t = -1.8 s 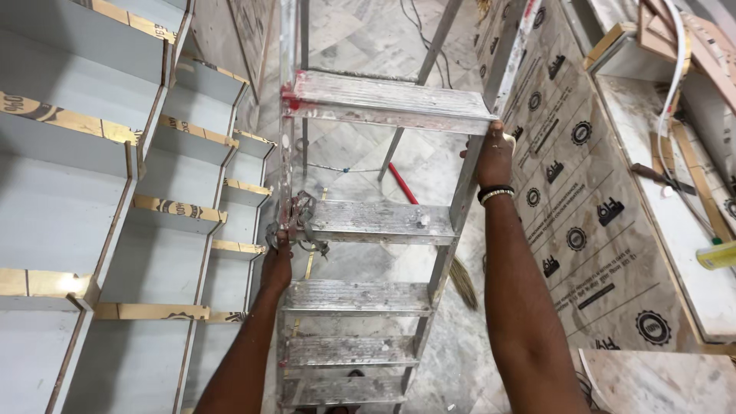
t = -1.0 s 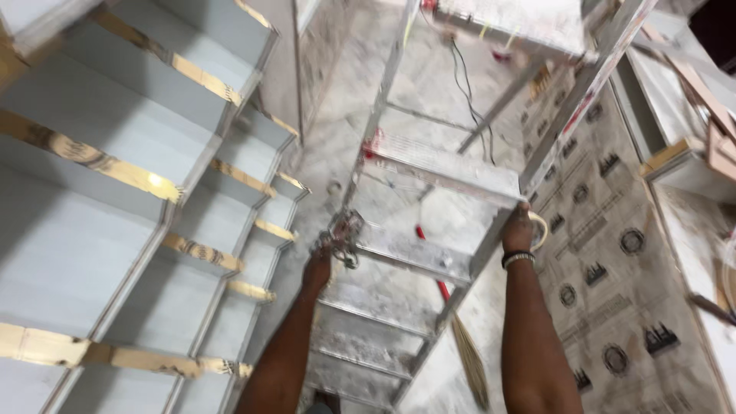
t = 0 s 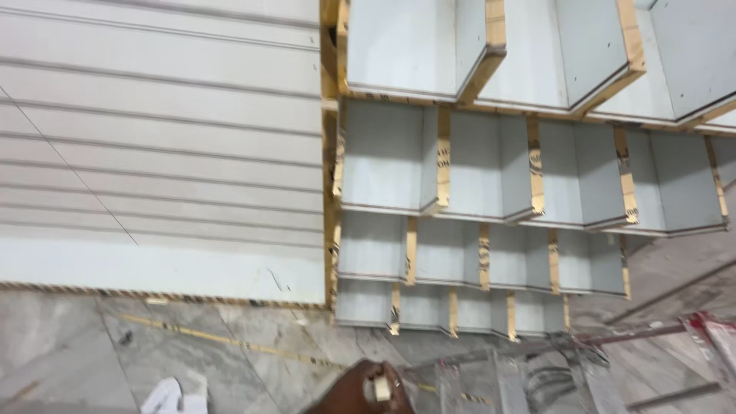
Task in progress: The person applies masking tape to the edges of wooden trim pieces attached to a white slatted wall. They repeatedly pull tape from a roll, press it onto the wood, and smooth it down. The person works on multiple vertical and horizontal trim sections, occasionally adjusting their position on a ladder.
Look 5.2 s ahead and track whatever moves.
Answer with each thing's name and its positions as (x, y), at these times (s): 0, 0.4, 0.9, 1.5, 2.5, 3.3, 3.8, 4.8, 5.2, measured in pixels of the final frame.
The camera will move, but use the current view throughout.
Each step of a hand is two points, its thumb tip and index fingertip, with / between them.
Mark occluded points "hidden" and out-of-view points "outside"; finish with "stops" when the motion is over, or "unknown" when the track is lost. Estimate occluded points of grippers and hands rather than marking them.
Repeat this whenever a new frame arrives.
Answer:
roll of masking tape: (382, 388) (293, 353) (270, 269) (234, 163) hidden (220, 182) (210, 126) (252, 181) (257, 184)
left hand: (376, 381)/(370, 361) (290, 355)/(283, 346) (226, 254)/(231, 260) (199, 141)/(202, 143) (198, 139)/(176, 145) (222, 184)/(217, 182) (168, 98)/(170, 102) (174, 38)/(136, 12) (165, 5)/outside
right hand: (390, 385)/(405, 356) (293, 372)/(287, 321) (267, 279)/(261, 253) (214, 166)/(222, 161) (206, 141)/(209, 145) (225, 199)/(207, 156) (188, 134)/(197, 130) (250, 178)/(249, 189) (253, 182)/(252, 192)

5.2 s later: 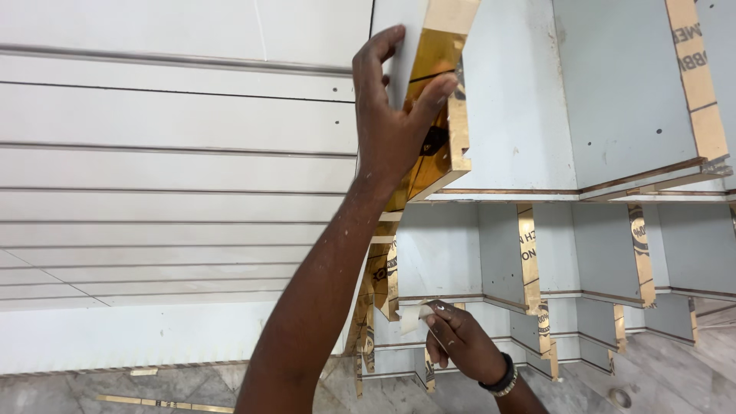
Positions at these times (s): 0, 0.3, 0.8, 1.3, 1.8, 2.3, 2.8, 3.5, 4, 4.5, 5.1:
roll of masking tape: (432, 319) (434, 326) (416, 373) (407, 334) (400, 256) (401, 234) (408, 256) (438, 383) outside (381, 334) (390, 281)
strip of masking tape: hidden hidden hidden hidden hidden hidden hidden hidden hidden (349, 324) (360, 274)
left hand: (449, 90)/(395, 35) (405, 179)/(365, 127) (391, 378)/(379, 331) (359, 324)/(360, 321) (344, 229)/(347, 231) (363, 251)/(338, 237) (370, 244)/(342, 245) (389, 268)/(342, 232) outside (335, 314)/(336, 313) (361, 280)/(340, 273)
right hand: (430, 317)/(420, 325) (435, 322)/(431, 337) (415, 357)/(415, 377) (392, 334)/(391, 337) (377, 258)/(381, 252) (378, 246)/(379, 242) (373, 240)/(381, 258) (427, 382)/(423, 362) outside/(356, 391) (362, 340)/(364, 329) (376, 282)/(382, 286)

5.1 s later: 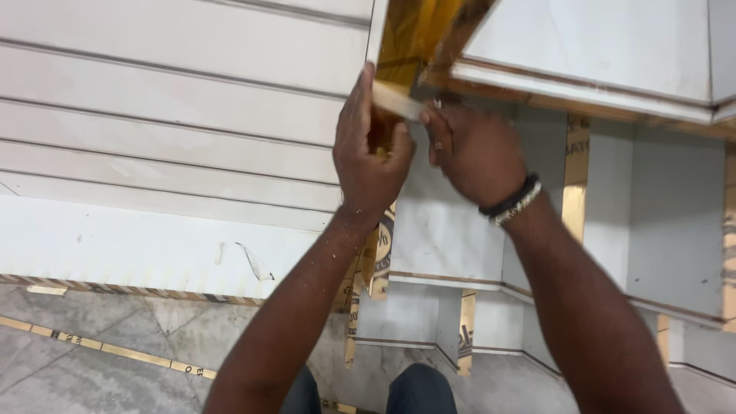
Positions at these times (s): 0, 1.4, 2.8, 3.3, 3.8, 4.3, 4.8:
roll of masking tape: (451, 124) (438, 76) (427, 147) stops
strip of masking tape: (397, 101) (396, 53) (419, 10) (419, 10) (430, 37) (425, 47) (425, 47)
left hand: (394, 121)/(362, 76) (418, 47)/(370, 20) outside outside (432, 88)/(412, 87) outside outside
right hand: (426, 116)/(430, 141) (435, 51)/(423, 68) (405, 146)/(419, 137) (401, 147)/(416, 142) (401, 145)/(418, 136) stops

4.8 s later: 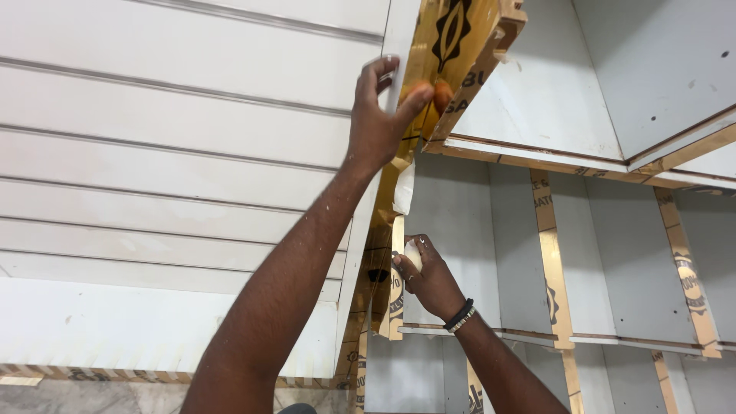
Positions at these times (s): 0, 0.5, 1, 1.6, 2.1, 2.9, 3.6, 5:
roll of masking tape: (413, 255) (410, 253) (411, 253) (411, 256) (387, 259) (414, 191) (415, 248) (433, 224)
strip of masking tape: (404, 187) (407, 195) (388, 159) (380, 166) (391, 167) stops
left hand: (430, 94)/(391, 59) (400, 202)/(410, 163) (366, 148)/(371, 149) (372, 164)/(363, 155) (365, 235)/(362, 238) (396, 210)/(365, 190) (414, 175)/(367, 149) (441, 217)/(434, 203)
right hand: (394, 256)/(401, 247) (392, 253)/(401, 243) (393, 252)/(400, 244) (389, 258)/(402, 235) (395, 271)/(383, 227) (401, 206)/(397, 194) (393, 246)/(412, 224) (421, 220)/(437, 162)

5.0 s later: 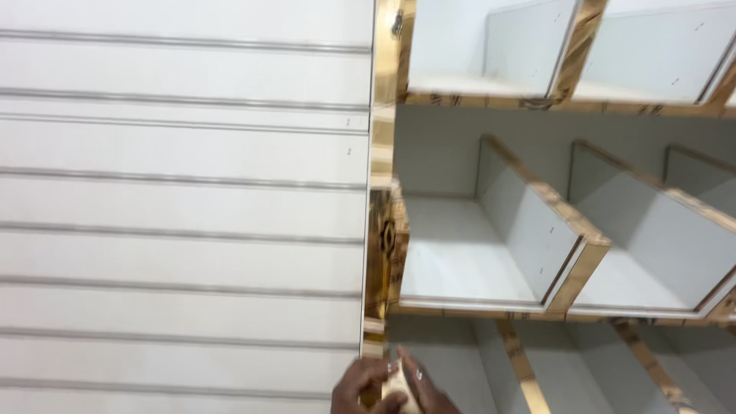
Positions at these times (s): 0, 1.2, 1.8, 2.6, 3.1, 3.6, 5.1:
roll of masking tape: (398, 389) outside outside outside outside outside hidden
strip of masking tape: hidden (366, 282) (361, 239) (373, 250) (373, 249) hidden hidden
left hand: (398, 382)/(392, 370) (368, 269)/(348, 263) (375, 239)/(350, 231) (358, 237)/(364, 243) (353, 234)/(341, 234) (332, 403)/(325, 394) outside
right hand: (393, 386)/(399, 335) outside outside outside outside outside outside

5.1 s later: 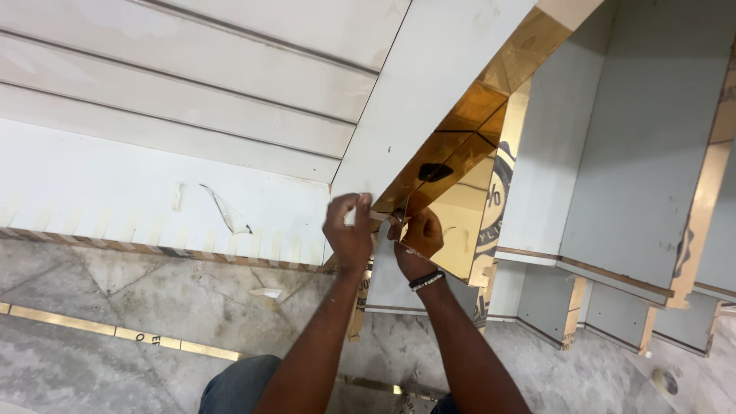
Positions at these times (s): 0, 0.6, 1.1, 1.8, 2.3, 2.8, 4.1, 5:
roll of masking tape: hidden hidden (397, 270) (451, 321) (478, 315) (398, 363) (388, 245) (410, 234)
left hand: (368, 201)/(361, 196) (385, 219)/(360, 208) (388, 218)/(362, 207) (388, 97)/(380, 98) (489, 338)/(465, 276) (354, 366)/(348, 364) (376, 208)/(369, 207) (383, 203)/(375, 204)
right hand: (396, 218)/(402, 206) (397, 222)/(395, 217) (401, 249)/(391, 258) (445, 319)/(433, 300) (452, 349)/(497, 260) (390, 380)/(379, 351) (404, 225)/(399, 221) (443, 224)/(437, 212)

